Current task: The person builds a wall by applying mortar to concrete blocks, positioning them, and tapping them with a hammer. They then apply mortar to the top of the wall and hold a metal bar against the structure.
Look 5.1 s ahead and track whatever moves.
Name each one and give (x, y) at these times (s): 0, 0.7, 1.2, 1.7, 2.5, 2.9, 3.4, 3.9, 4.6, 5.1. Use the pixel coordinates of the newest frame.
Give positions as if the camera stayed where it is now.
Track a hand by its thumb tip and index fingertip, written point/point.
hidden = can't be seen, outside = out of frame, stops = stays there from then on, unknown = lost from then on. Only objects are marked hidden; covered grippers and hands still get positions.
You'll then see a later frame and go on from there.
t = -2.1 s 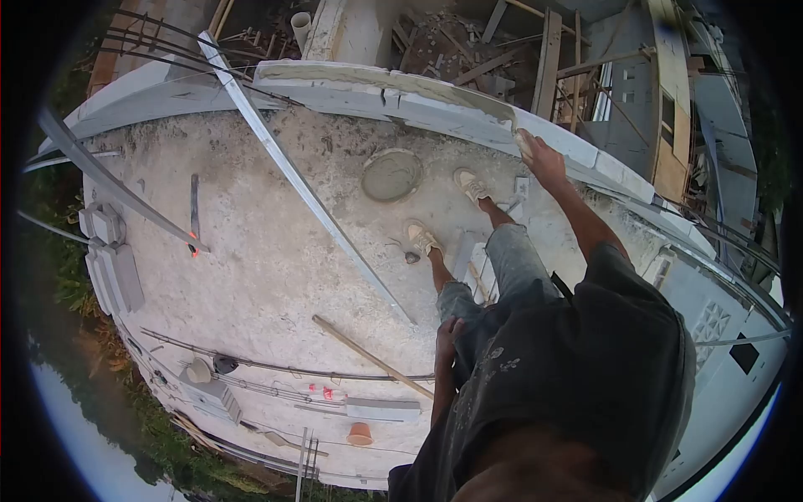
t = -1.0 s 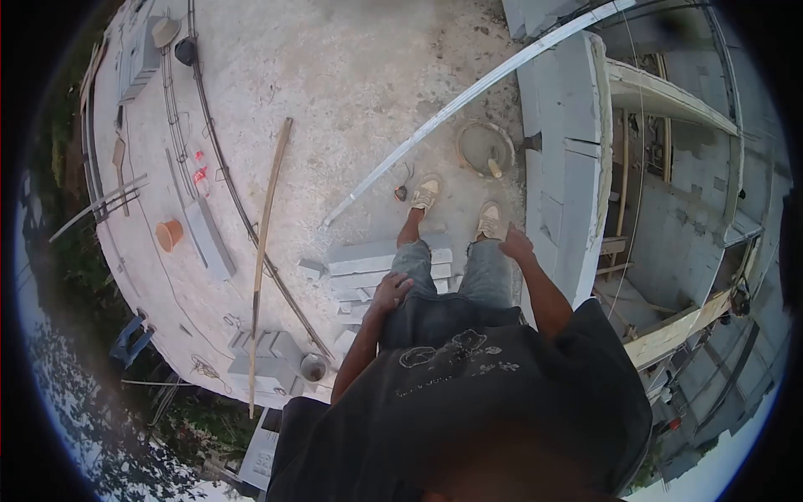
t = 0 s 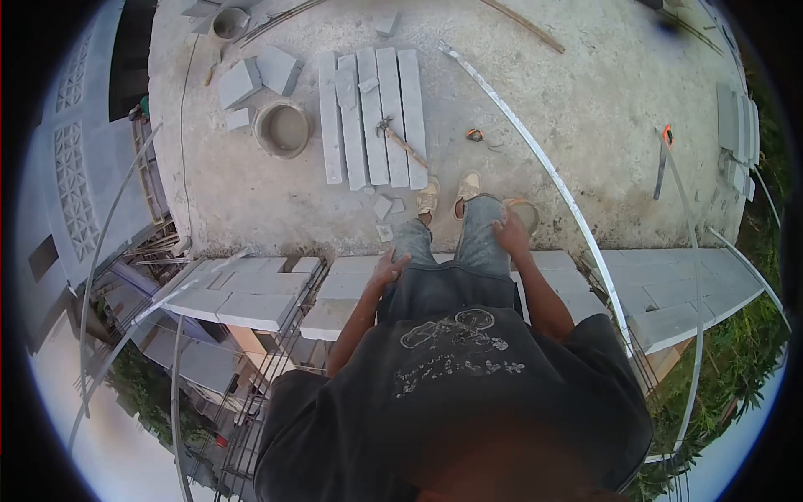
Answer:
wooden-handled claw hammer: (401, 143) (401, 140) (363, 129) stops
long light-grey concrete block: (412, 115) (412, 115) (412, 115) (458, 120) (426, 73) (427, 28) (425, 40) (424, 44) (430, 35) (434, 36)
left hand: (407, 253)/(389, 246) (439, 241)/(425, 256) (398, 222)/(409, 226) (407, 183)/(409, 175) (401, 71)/(386, 80) (414, 16)/(393, 0) (413, 14)/(396, 1) (399, 90)/(381, 105) (392, 86)/(392, 105) (383, 93)/(385, 110)
right hand: (495, 221)/(505, 203) (411, 163)/(414, 155) (432, 160)/(433, 149) (415, 157)/(426, 153) (386, 36)/(407, 7) outside outside outside outside outside

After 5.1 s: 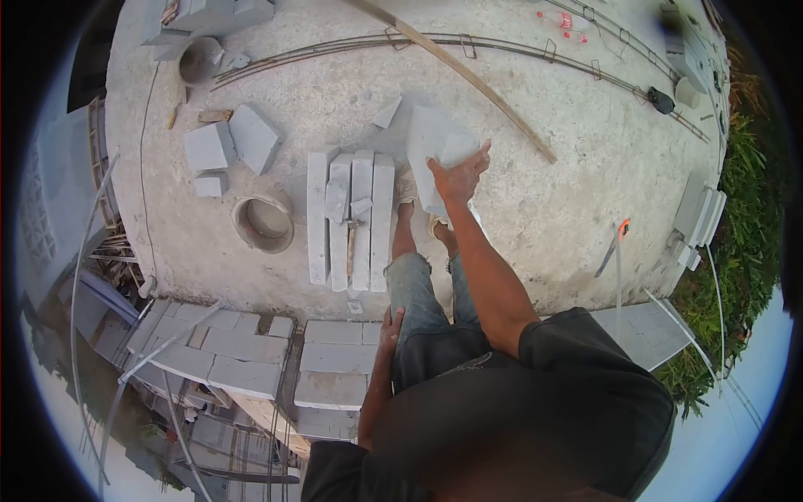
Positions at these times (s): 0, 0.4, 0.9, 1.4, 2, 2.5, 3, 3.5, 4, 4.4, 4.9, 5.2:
long light-grey concrete block: (437, 151) (489, 192) (558, 388) (516, 391) (501, 464) (486, 488) (489, 481) (491, 448) (500, 431) stops
left hand: (401, 307)/(395, 302) (341, 258)/(346, 256) (496, 229)/(485, 246) (616, 306)/(589, 302) (590, 439)/(576, 430) (544, 477)/(533, 470) (530, 475)/(519, 468) (530, 445)/(526, 438) (528, 433)/(531, 421) (529, 418)/(532, 412) (528, 424)/(533, 416) (527, 426)/(532, 420)
right hand: (434, 159)/(490, 139) (500, 250)/(554, 206) (606, 459)/(613, 439) (519, 463)/(517, 444) (407, 498)/(415, 486) (393, 500)/(397, 494) (408, 492)/(411, 488) (430, 461)/(435, 459) (442, 450)/(445, 447) (444, 445)/(447, 442) stops

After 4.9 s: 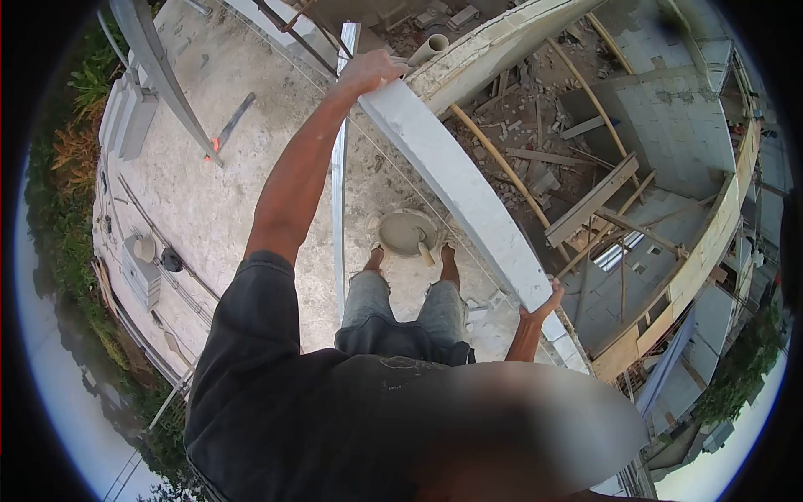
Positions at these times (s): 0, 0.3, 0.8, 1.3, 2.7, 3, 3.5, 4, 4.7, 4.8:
long light-grey concrete block: (458, 186) (464, 187) (460, 185) (455, 177) (457, 187) (445, 175) stops
left hand: (406, 69)/(385, 70) (407, 79)/(392, 66) (413, 181)/(454, 160) (392, 133)/(439, 129) (391, 139)/(432, 129) (385, 137)/(428, 128) (390, 144)/(431, 130) stops
right hand: (558, 281)/(549, 279) (560, 273)/(552, 279) (508, 306)/(536, 269) (512, 303)/(536, 265) (528, 304)/(543, 274) (526, 306)/(541, 273) (523, 304)/(542, 274) (527, 303)/(542, 274) stops

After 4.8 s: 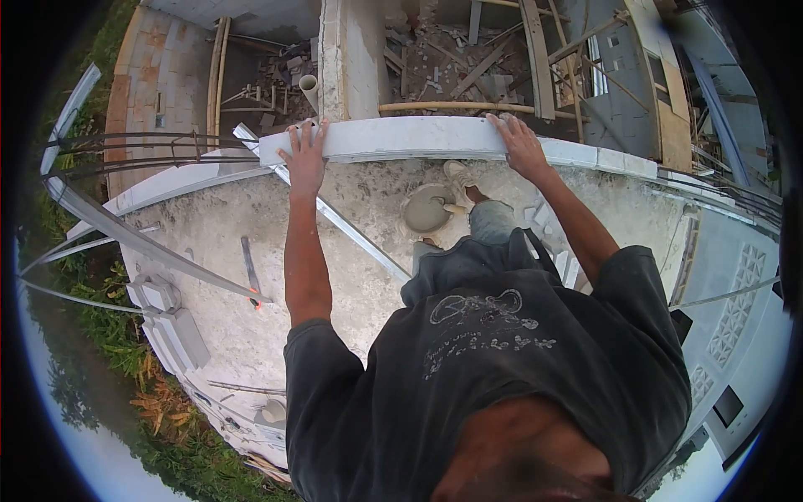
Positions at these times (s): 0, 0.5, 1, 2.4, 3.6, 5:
wooden-handled claw hammer: hidden hidden hidden (546, 287) (497, 247) (428, 163)
left hand: (323, 155)/(326, 121) (319, 157)/(322, 123) (377, 298)/(362, 274) (463, 293)/(446, 272) (393, 255)/(366, 238) (308, 179)/(300, 144)
right hand: (514, 143)/(491, 114) (513, 147)/(493, 112) (501, 288)/(507, 265) (551, 292)/(545, 294) (517, 284)/(521, 259) (458, 213)/(457, 185)

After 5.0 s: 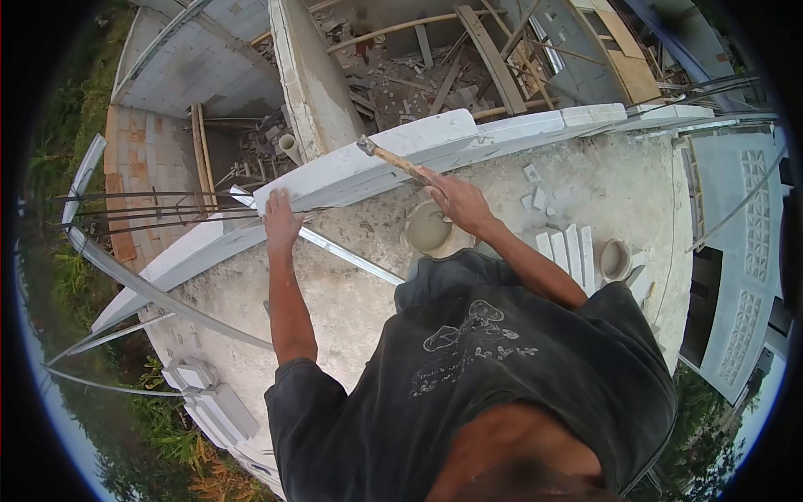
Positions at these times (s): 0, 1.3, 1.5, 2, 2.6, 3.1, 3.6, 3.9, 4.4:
wooden-handled claw hammer: (393, 159) (354, 164) (368, 152) (397, 154) (542, 251) (545, 312) (575, 285) (568, 278) (568, 278)
left hand: (302, 215)/(287, 185) (295, 222)/(276, 196) (306, 214)/(289, 185) (338, 207)/(333, 173) (405, 293)/(390, 288) (503, 298)/(479, 291) (495, 301)/(468, 289) (485, 298)/(468, 280) (473, 294)/(459, 285)
right hand: (435, 196)/(425, 171) (382, 201)/(375, 179) (398, 203)/(392, 175) (421, 200)/(420, 177) (549, 276)/(554, 266) (569, 324)/(569, 309) (576, 289)/(580, 282) (514, 263)/(522, 247) (453, 223)/(454, 218)

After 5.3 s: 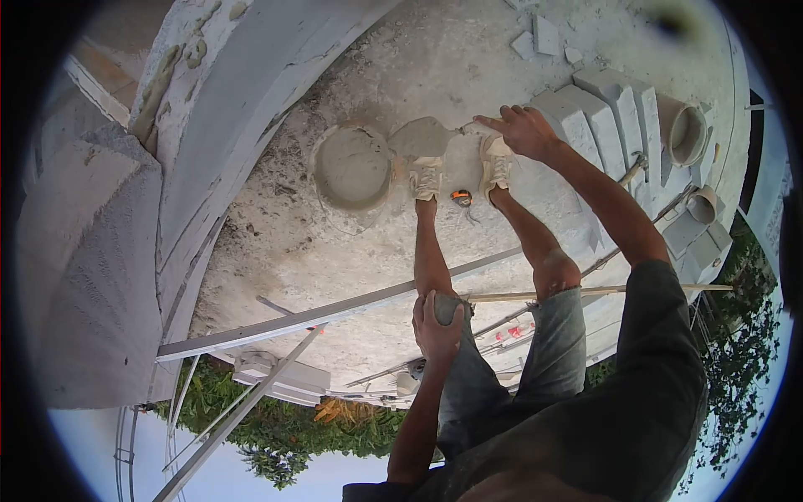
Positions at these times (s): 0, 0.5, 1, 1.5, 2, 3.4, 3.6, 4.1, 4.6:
wooden-handled mortar trowel: (429, 137) (380, 144) (578, 180) hidden hidden (223, 103) hidden hidden outside
left hand: (459, 309)/(432, 293) (459, 310)/(430, 294) (469, 362)/(444, 335) (437, 402)/(412, 371) (593, 374)/(541, 319) (448, 409)/(436, 381) (472, 402)/(456, 366) (608, 376)/(558, 321) (545, 363)/(514, 320)
right hand: (503, 135)/(475, 117) (424, 149)/(425, 135) (630, 310)/(626, 270) unknown

